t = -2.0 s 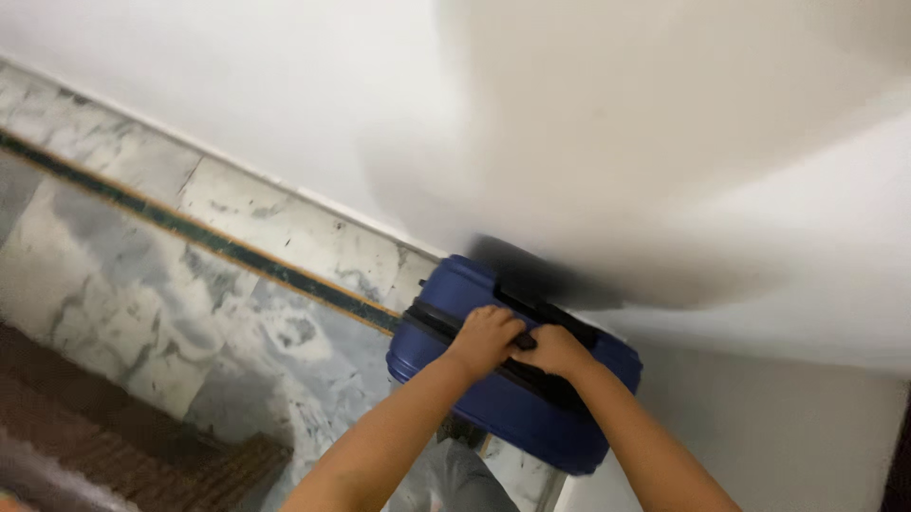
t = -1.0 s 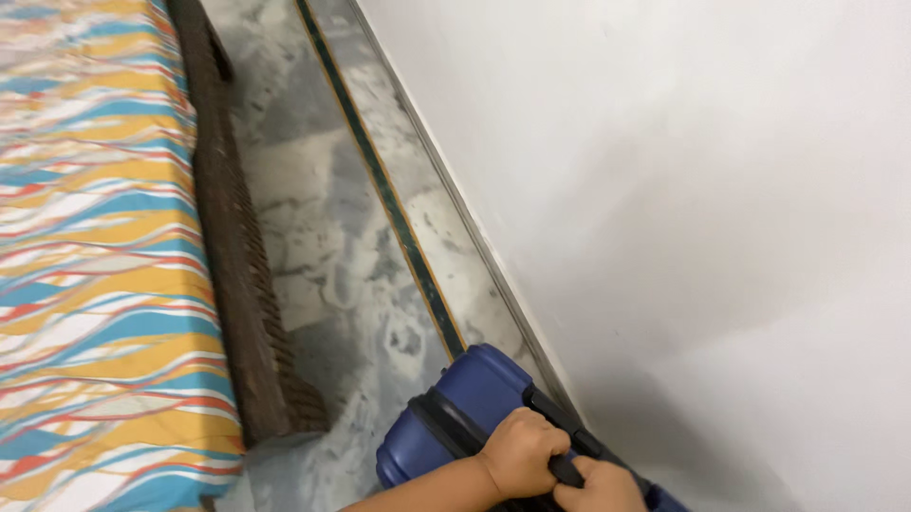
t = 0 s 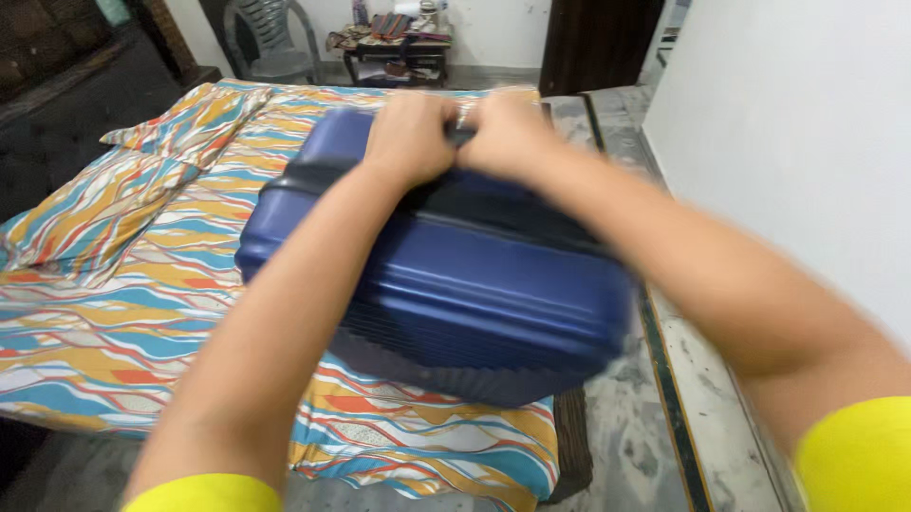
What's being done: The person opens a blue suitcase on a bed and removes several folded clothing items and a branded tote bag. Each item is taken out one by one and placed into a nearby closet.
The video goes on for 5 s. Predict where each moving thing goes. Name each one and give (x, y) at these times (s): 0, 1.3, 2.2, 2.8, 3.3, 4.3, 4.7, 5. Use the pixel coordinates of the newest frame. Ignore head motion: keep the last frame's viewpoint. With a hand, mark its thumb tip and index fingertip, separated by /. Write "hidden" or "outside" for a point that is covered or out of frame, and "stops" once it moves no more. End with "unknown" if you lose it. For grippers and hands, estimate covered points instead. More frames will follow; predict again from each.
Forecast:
blue hard-shell suitcase: (441, 263) (410, 275) (405, 257) (421, 277) (454, 328) (476, 353) (452, 329) (428, 315)
left hand: (446, 142)/(448, 131) (371, 163)/(371, 155) (387, 163)/(386, 151) (391, 169)/(395, 154) (441, 228)/(445, 216) (479, 255)/(484, 253) (454, 226)/(458, 225) (412, 211)/(423, 191)
right hand: (458, 158)/(457, 132) (402, 168)/(396, 156) (408, 162)/(405, 149) (422, 168)/(425, 159) (469, 222)/(475, 209) (517, 245)/(532, 252) (495, 220)/(508, 219) (462, 197)/(469, 184)

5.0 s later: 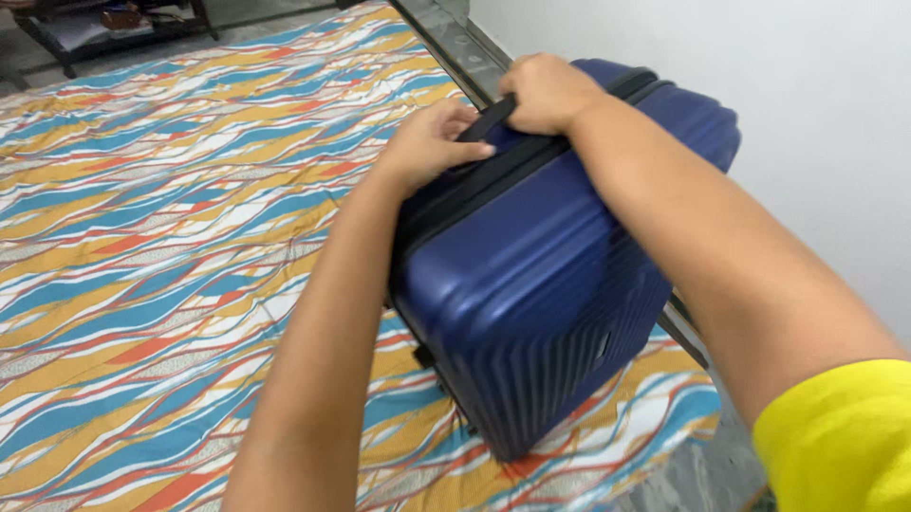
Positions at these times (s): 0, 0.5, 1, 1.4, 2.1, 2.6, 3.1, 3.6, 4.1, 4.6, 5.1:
blue hard-shell suitcase: (548, 263) (520, 232) (510, 194) (506, 199) (502, 192) (511, 226) (516, 270) (468, 249) (471, 261) (454, 265) (453, 274)
left hand: (489, 152)/(476, 125) (412, 107)/(402, 111) (345, 99)/(335, 114) (347, 158)/(337, 165) (390, 165)/(364, 150) (366, 281)/(343, 279) (290, 325)/(306, 331) (313, 321)/(283, 335) (344, 344)/(319, 377) (329, 365)/(308, 393) (310, 381)/(294, 400)
right hand: (513, 116)/(508, 98) (445, 84)/(429, 75) (530, 84)/(546, 58) (556, 127)/(553, 131) (567, 117)/(560, 144) (618, 182)/(600, 207) (609, 312)/(572, 346) (486, 342)/(466, 377) (552, 245)/(550, 226) (542, 261)/(539, 226) (452, 273)/(441, 236)

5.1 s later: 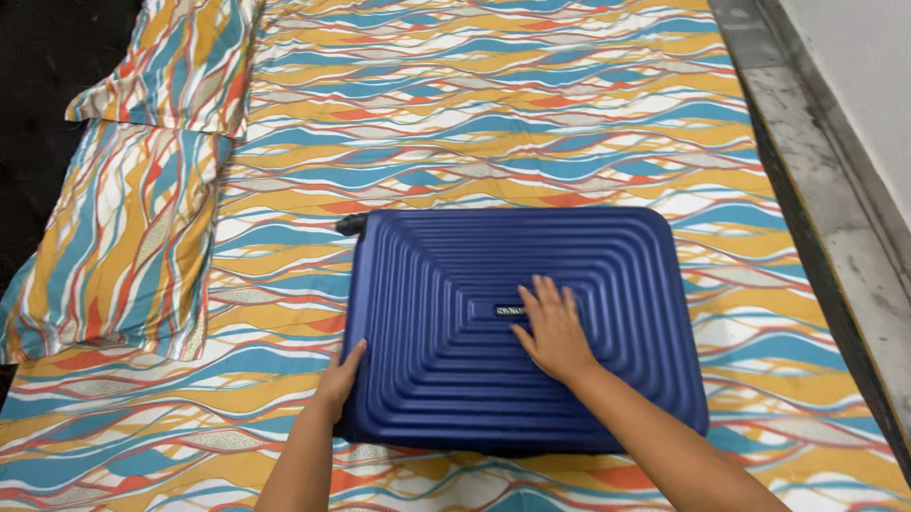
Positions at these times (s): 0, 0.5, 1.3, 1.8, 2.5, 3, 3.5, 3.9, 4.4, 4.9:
blue hard-shell suitcase: (522, 324) (575, 370) stops
left hand: (362, 345)/(350, 347) (336, 262)/(339, 264) (436, 275)/(446, 279) (420, 293)/(421, 294) (374, 439)/(386, 421) (373, 424)/(383, 417) (377, 483)/(385, 467) outside outside outside/(444, 495)
right hand: (515, 328)/(525, 289) (440, 261)/(452, 233) (456, 276)/(464, 247) (465, 272)/(469, 246) (477, 270)/(484, 246) (384, 415)/(377, 373) outside/(376, 470) (380, 496)/(369, 452) (433, 500)/(425, 505) (436, 511)/outside

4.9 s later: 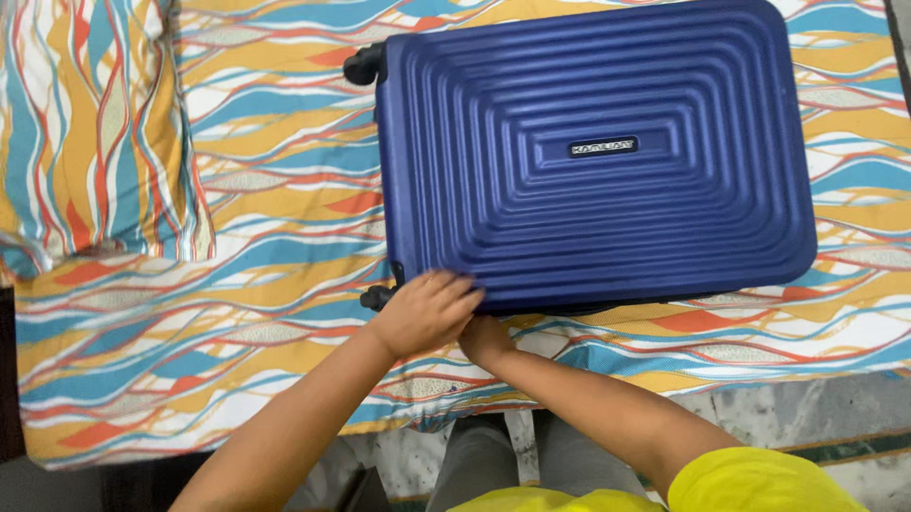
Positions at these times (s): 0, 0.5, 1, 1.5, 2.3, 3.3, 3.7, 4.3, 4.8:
left hand: (463, 320)/(476, 296) (508, 282)/(540, 237) (510, 281)/(534, 233) (522, 306)/(551, 252) (471, 356)/(502, 340) (508, 331)/(507, 296) (492, 307)/(496, 289) (490, 296)/(485, 294) (445, 305)/(441, 295)
right hand: (460, 329)/(465, 331) (488, 339)/(485, 335) (515, 338)/(519, 340) (459, 356)/(455, 350) (530, 326)/(531, 327) (521, 311)/(519, 318) (519, 309)/(524, 315) (521, 316)/(528, 317) (490, 322)/(503, 328)

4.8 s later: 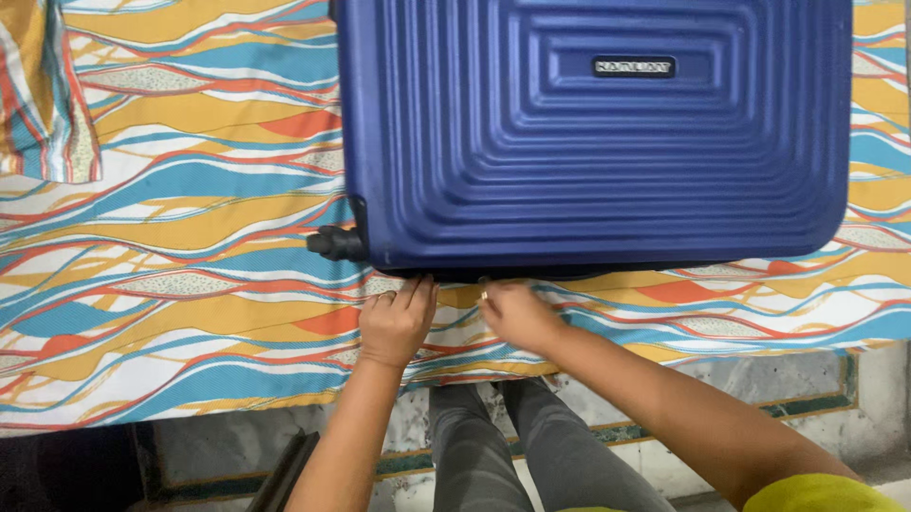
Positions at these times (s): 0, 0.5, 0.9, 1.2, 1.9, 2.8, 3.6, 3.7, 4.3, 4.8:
blue hard-shell suitcase: (605, 88) (605, 88) (605, 88) (605, 88) (605, 88) (605, 88) (605, 88) (605, 88) (605, 88) (653, 143)
left hand: (430, 287)/(424, 276) (384, 291)/(388, 281) (447, 307)/(447, 286) (547, 327)/(554, 300) (670, 167)/(707, 117) (673, 171)/(689, 106) (677, 185)/(692, 120) (678, 181)/(691, 116) (582, 220)/(600, 166) (371, 247)/(341, 238)
right hand: (477, 300)/(491, 304) (418, 308)/(423, 310) (591, 293)/(589, 286) (693, 268)/(691, 269) (710, 218)/(707, 223) (693, 7)/(688, 13) outside outside (680, 188)/(714, 140) (692, 187)/(754, 143)

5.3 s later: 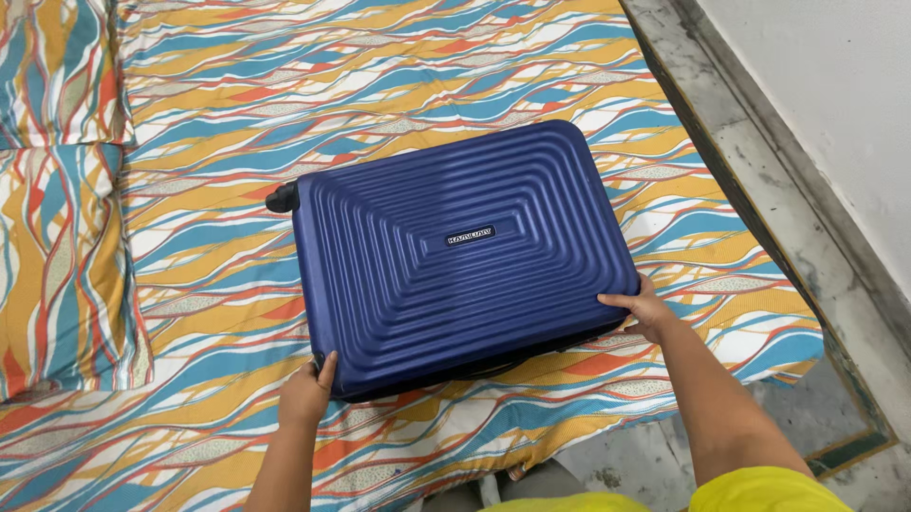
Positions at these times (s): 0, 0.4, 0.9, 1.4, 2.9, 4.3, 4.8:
blue hard-shell suitcase: (467, 256) (461, 260) (462, 255) (469, 251) (468, 235) (463, 256) (463, 256)
blue perfume bottle with gold cap: hidden hidden hidden hidden (419, 214) (419, 214) (420, 251)
left hand: (334, 355)/(319, 377) (318, 353)/(304, 373) (239, 274)/(223, 269) (292, 265)/(168, 217) (407, 242)/(416, 216) (375, 241)/(381, 233) (373, 238)/(380, 230)
right hand: (598, 297)/(631, 274) (608, 300)/(630, 276) (626, 212)/(646, 177) (604, 127)/(645, 86) (457, 74)/(470, 51) (413, 275)/(412, 243) (444, 336)/(432, 294)

